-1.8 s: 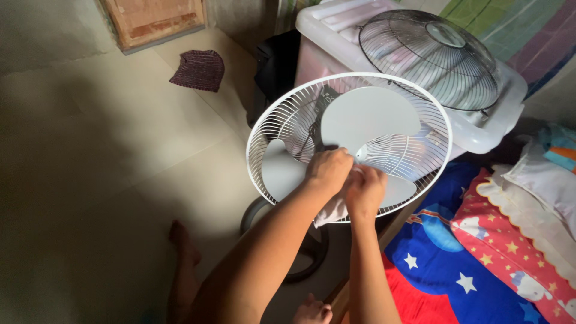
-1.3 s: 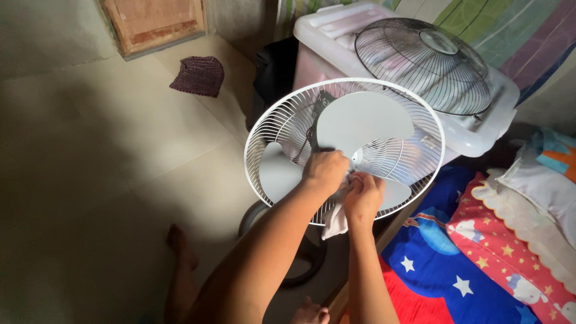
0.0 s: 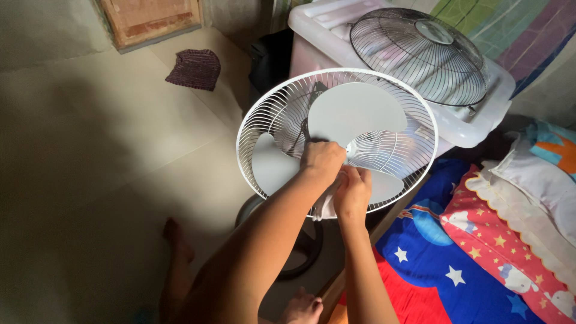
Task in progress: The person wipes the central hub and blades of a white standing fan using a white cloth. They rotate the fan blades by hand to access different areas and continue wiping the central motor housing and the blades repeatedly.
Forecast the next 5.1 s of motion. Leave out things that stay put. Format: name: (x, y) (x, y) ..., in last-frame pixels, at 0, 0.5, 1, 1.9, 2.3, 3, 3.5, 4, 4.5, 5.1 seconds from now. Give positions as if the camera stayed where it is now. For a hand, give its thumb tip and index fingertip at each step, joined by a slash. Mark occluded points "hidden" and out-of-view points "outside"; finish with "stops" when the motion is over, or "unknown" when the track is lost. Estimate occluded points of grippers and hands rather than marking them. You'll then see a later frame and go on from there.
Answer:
white cloth: (327, 202) (329, 202) (328, 199) (334, 185) (335, 186) (337, 189) (338, 188) (338, 183) (343, 169) (341, 170)
left hand: (330, 164)/(332, 163) (331, 162)/(332, 162) (334, 168)/(332, 164) (332, 169)/(332, 162) (331, 166)/(334, 162) (328, 177)/(332, 158) (331, 174)/(343, 151) (333, 171)/(336, 158) stops
right hand: (344, 174)/(342, 167) (353, 177)/(354, 173) (346, 182)/(348, 176) (337, 177)/(345, 168) (338, 186)/(346, 177) (352, 175)/(358, 167) (351, 177)/(355, 167) (342, 182)/(350, 170) (341, 177)/(349, 165) (340, 176)/(345, 165)

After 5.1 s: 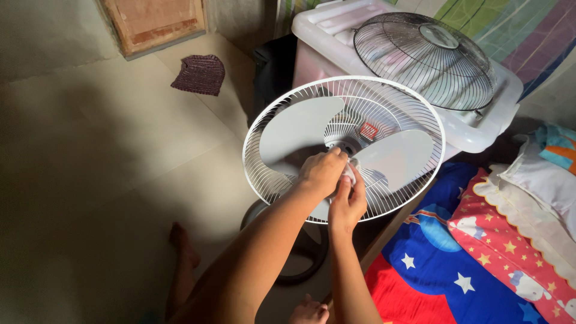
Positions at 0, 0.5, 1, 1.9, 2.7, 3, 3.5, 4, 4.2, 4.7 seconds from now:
white cloth: (347, 173) (352, 170) (352, 170) (351, 185) (350, 174) (344, 200) (376, 168) (361, 126) (350, 58) (330, 90)
left hand: (338, 175)/(339, 162) (340, 172)/(340, 162) (339, 170)/(341, 159) (332, 184)/(338, 163) (336, 177)/(337, 162) (334, 188)/(338, 163) (375, 184)/(371, 146) (366, 106)/(373, 86) (346, 40)/(361, 12) (373, 72)/(363, 99)
right hand: (346, 179)/(352, 168) (350, 173)/(355, 162) (348, 172)/(353, 161) (359, 176)/(358, 169) (346, 181)/(353, 170) (348, 199)/(345, 191) (393, 158)/(395, 156) (404, 115)/(400, 112) (417, 79)/(418, 74) (396, 74)/(385, 99)

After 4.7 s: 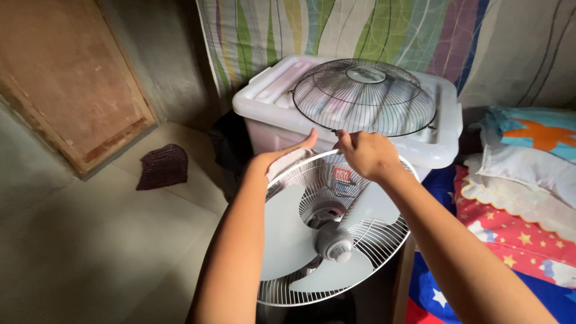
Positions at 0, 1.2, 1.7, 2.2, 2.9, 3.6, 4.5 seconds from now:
white cloth: (288, 162) (306, 162) (318, 142) (282, 177) (283, 177) (292, 158) (293, 169)
left hand: (321, 136)/(321, 158) (343, 149)/(308, 158) (339, 152)/(316, 148) (324, 149)/(319, 159) (319, 146)/(305, 160) (318, 154)/(306, 165) (302, 145)/(288, 165)
right hand: (342, 133)/(341, 154) (343, 133)/(353, 153) (342, 150)/(337, 152) (341, 150)/(338, 155) (342, 146)/(334, 154) (339, 145)/(335, 155) (338, 140)/(340, 153)

